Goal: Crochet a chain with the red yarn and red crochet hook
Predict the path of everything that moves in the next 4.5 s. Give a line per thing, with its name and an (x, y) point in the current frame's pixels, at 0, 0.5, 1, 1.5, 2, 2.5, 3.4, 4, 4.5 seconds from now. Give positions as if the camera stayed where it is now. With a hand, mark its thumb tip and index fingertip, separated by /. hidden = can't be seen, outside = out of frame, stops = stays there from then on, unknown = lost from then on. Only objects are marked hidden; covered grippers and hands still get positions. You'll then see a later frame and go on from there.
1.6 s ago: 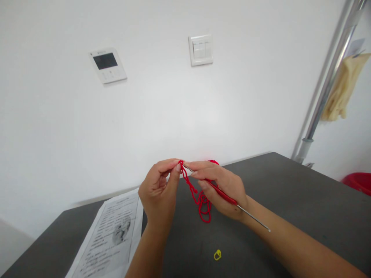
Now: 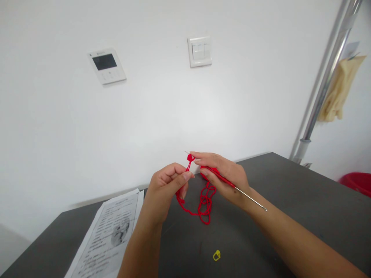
red-handled crochet hook: (222, 178) (223, 175) (232, 162) (232, 167) (223, 177) (222, 178) (220, 167) (218, 163) (221, 163)
red yarn: (189, 166) (186, 164) (189, 157) (184, 164) (191, 174) (186, 175) (190, 166) (191, 171) (192, 166)
left hand: (191, 171)/(190, 179) (181, 167)/(183, 176) (176, 169)/(175, 173) (109, 203)/(120, 198) (188, 167)/(186, 168) (185, 167)/(184, 168) (205, 198)/(212, 209) (205, 202)/(208, 210) (201, 180)/(202, 189)
right hand: (202, 171)/(190, 166) (201, 170)/(191, 167) (213, 155)/(203, 149) (211, 160)/(200, 155) (201, 172)/(188, 166) (201, 173)/(188, 168) (198, 160)/(191, 156) stops

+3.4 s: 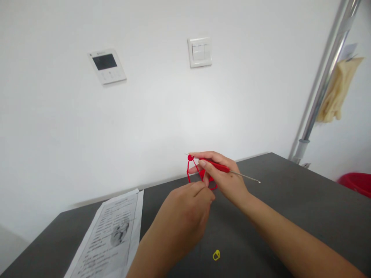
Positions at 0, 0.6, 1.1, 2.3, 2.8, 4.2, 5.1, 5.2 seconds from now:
red-handled crochet hook: (220, 167) (218, 163) (221, 163) (219, 179) (219, 177) (221, 182) (226, 188) (224, 188)
red yarn: (190, 166) (191, 171) (192, 166) (185, 165) (189, 158) (183, 166) stops
left hand: (205, 198)/(212, 208) (205, 202)/(208, 210) (201, 180)/(202, 189) (173, 172)/(178, 177) (181, 167)/(183, 157) (184, 165)/(179, 153) (179, 164)/(173, 155) (177, 164)/(172, 155)
right hand: (198, 160)/(191, 156) (196, 158)/(193, 159) (198, 158)/(193, 157) (197, 173)/(188, 168) (200, 169)/(189, 163) (197, 178)/(187, 174) (201, 184)/(186, 178) (201, 184)/(186, 179)

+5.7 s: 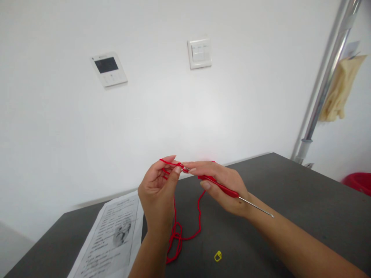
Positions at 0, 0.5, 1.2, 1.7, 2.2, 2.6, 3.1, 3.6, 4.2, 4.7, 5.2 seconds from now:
red-handled crochet hook: (225, 189) (224, 189) (226, 192) (231, 184) (232, 188) (234, 195) (236, 189) (232, 188) (217, 199) (219, 199) (225, 185)
left hand: (177, 165)/(172, 158) (176, 166)/(174, 162) (178, 167)/(176, 157) (180, 170)/(176, 163) (182, 169)/(178, 160) (185, 171)/(179, 158) (184, 167)/(177, 156) (181, 169)/(163, 145) (183, 166)/(162, 147) (189, 168)/(177, 150) (186, 170)/(176, 149)
right hand: (201, 183)/(186, 174) (196, 188)/(191, 189) (203, 187)/(188, 180) (208, 184)/(191, 184) (207, 189)/(193, 182) (208, 190)/(198, 190) (211, 184)/(199, 179) (207, 186)/(193, 181) (195, 190)/(188, 179) (197, 195)/(189, 181) (207, 188)/(191, 182)

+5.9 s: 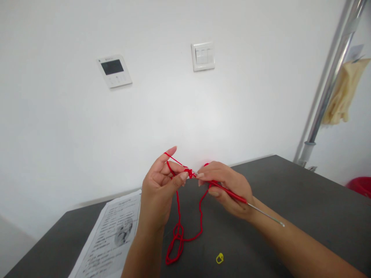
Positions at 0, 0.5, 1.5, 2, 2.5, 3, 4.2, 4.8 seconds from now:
red-handled crochet hook: (231, 194) (229, 195) (237, 193) (233, 196) (235, 195) (232, 201) (225, 200) (220, 200)
red yarn: (189, 172) (186, 169) (186, 170) (184, 170) (184, 170) (184, 169) stops
left hand: (190, 170)/(176, 147) (186, 167)/(165, 143) (185, 168)/(163, 143) (184, 168)/(163, 142) (183, 169)/(162, 142) (180, 171)/(167, 145) (178, 170)/(175, 153) (182, 167)/(167, 147)
right hand: (210, 194)/(196, 182) (210, 192)/(196, 181) (217, 187)/(202, 186) (215, 201)/(200, 187) (212, 192)/(198, 186) (207, 191)/(196, 187) (199, 186)/(190, 184) (198, 189)/(189, 183)

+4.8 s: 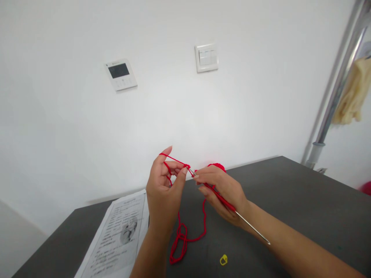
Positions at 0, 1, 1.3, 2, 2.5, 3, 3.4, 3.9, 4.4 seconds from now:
red-handled crochet hook: (224, 201) (230, 198) (226, 201) (217, 204) (216, 201) (221, 191) (221, 202) (226, 194) (233, 186)
red yarn: (187, 167) (191, 173) (191, 172) (194, 168) (188, 170) (184, 168) (182, 170) (185, 170) (185, 173)
left hand: (186, 167)/(171, 148) (191, 173)/(180, 152) (193, 171)/(181, 154) (192, 168)/(177, 150) (186, 171)/(176, 147) (180, 169)/(174, 146) (181, 169)/(169, 149) (181, 170)/(174, 153) (183, 170)/(175, 154)
right hand: (202, 189)/(193, 183) (207, 188)/(199, 189) (204, 191)/(197, 187) (199, 186)/(191, 179) (197, 184)/(190, 181) (201, 185)/(191, 178) (201, 193)/(191, 187) (206, 189)/(194, 185) (207, 186)/(195, 185)

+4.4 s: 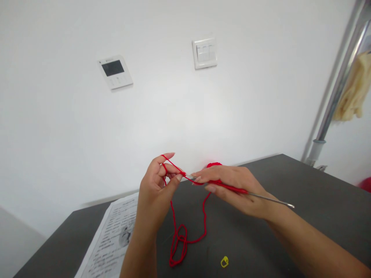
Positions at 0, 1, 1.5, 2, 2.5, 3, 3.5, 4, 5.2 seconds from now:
red-handled crochet hook: (233, 188) (216, 173) (222, 173) (222, 174) (215, 173) (230, 177) (228, 178) (226, 177) (245, 186)
red yarn: (183, 175) (185, 185) (184, 174) (185, 178) (190, 180) (195, 185) (190, 180) (185, 186) (186, 186)
left hand: (181, 171)/(173, 154) (185, 184)/(189, 165) (184, 172)/(179, 155) (186, 175)/(181, 155) (191, 179)/(190, 157) (198, 182)/(195, 163) (190, 178)/(190, 157) (185, 184)/(194, 165) (185, 183)/(185, 166)
right hand: (206, 188)/(194, 187) (206, 171)/(200, 176) (211, 170)/(202, 171) (210, 172)/(201, 175) (210, 168)/(204, 174) (222, 174)/(217, 181) (215, 174)/(207, 176) (216, 173)/(207, 179) (220, 186)/(210, 191)

